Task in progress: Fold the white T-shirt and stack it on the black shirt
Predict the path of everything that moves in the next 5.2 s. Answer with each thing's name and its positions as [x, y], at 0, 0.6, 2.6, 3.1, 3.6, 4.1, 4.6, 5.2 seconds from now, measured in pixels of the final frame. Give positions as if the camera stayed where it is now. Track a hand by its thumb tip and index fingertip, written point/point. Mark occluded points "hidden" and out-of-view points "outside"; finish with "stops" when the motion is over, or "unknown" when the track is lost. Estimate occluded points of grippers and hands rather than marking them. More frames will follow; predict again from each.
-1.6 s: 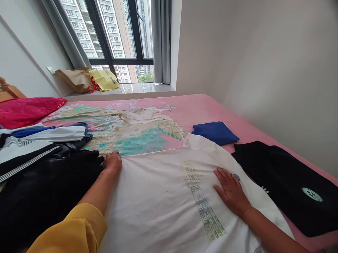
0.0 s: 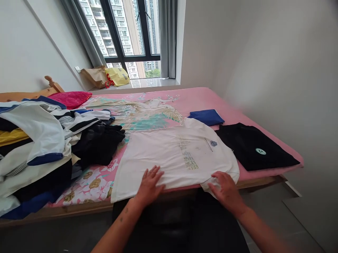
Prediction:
white T-shirt: [172, 156] [171, 159] [170, 149] stops
left hand: [158, 183]/[160, 172] [143, 196]/[148, 182] [115, 168]/[114, 177] unknown
right hand: [213, 185]/[214, 177] [229, 205]/[224, 204] [222, 147]/[218, 149] [232, 158]/[232, 155] [232, 160]/[232, 160] [221, 165]/[217, 164] [207, 151]/[212, 159] [210, 145]/[209, 144]

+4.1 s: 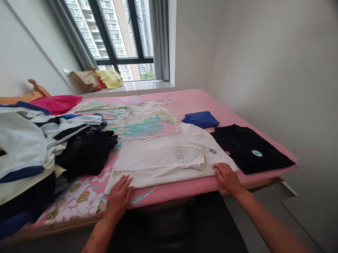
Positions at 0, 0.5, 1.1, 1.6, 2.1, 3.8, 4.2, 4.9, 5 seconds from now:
left hand: [130, 189]/[131, 180] [137, 183]/[137, 175] [145, 180]/[145, 173] [194, 163]/[189, 159] [195, 162]/[199, 157] [122, 182]/[118, 172] [132, 184]/[137, 177] [133, 181]/[132, 170] [134, 181]/[133, 170]
right hand: [218, 170]/[215, 168] [203, 155]/[209, 164] [207, 148]/[205, 148] [203, 149]/[202, 147] [204, 155]/[199, 151] [233, 166]/[232, 163] [205, 171]/[200, 171] [197, 169]/[197, 160] [196, 169]/[196, 160]

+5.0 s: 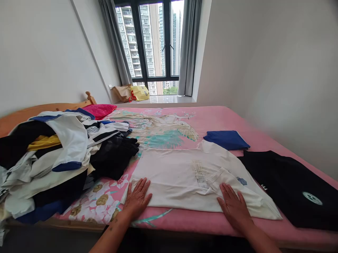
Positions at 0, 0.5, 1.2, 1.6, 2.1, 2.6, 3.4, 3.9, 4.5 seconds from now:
white T-shirt: [190, 178] [194, 179] [189, 179] [189, 178] [186, 179] [184, 174] [188, 178] [186, 184] [187, 184]
left hand: [150, 194]/[150, 181] [144, 190]/[147, 179] [132, 189]/[131, 184] [154, 191]/[156, 178] [158, 164]/[155, 157] [150, 150]/[150, 146] [143, 156]/[145, 157] [138, 170]/[142, 171] [139, 170]/[142, 167]
right hand: [220, 198]/[220, 185] [221, 200]/[222, 187] [221, 200]/[222, 188] [211, 188]/[209, 177] [211, 162]/[211, 156] [210, 148]/[209, 142] [223, 152]/[222, 149] [227, 170]/[226, 169] [233, 186]/[228, 182]

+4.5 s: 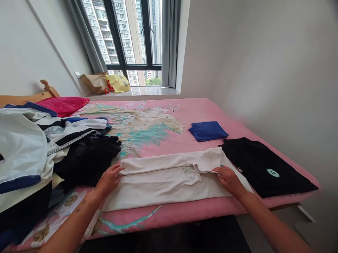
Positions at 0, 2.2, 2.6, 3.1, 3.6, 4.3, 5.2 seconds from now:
white T-shirt: [174, 179] [162, 179] [160, 180] [164, 179] [161, 179] [158, 178] [190, 178]
left hand: [121, 174]/[125, 169] [209, 177]/[215, 170] [208, 171]/[212, 162] [200, 161]/[198, 153] [205, 165]/[198, 153] [194, 154]/[195, 152] [102, 217]/[98, 204]
right hand: [216, 174]/[211, 171] [222, 153]/[219, 149] [221, 144]/[223, 149] [220, 147]/[219, 147] [208, 154]/[207, 148] [212, 154]/[213, 149] [167, 179]/[167, 168]

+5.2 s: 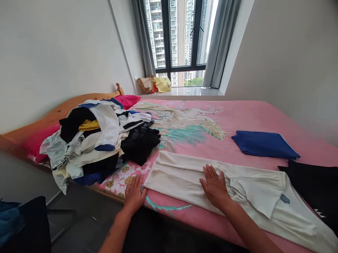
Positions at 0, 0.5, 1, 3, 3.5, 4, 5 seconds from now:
white T-shirt: [227, 188] [227, 188] [227, 188] [236, 188] [218, 188] [224, 190] [236, 195]
left hand: [144, 187]/[142, 176] [150, 190]/[143, 176] [150, 191]/[143, 177] [289, 185]/[273, 169] [148, 157]/[160, 150] [145, 162]/[156, 156] [190, 180]/[189, 167]
right hand: [202, 179]/[203, 168] [168, 171]/[173, 163] [162, 162]/[166, 157] unknown

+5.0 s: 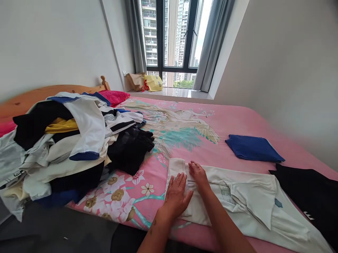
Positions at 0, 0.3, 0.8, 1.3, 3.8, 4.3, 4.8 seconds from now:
white T-shirt: [232, 200] [231, 198] [232, 201] [234, 202] [272, 198] [270, 196] [280, 198]
left hand: [193, 193]/[191, 176] [201, 210]/[198, 184] [177, 221]/[182, 205] [175, 217]/[181, 211] [288, 194]/[274, 180] [293, 194]/[279, 179] [295, 196]/[279, 180]
right hand: [190, 162]/[187, 160] [163, 175]/[162, 166] [187, 171]/[187, 170] [184, 170]/[185, 174] unknown

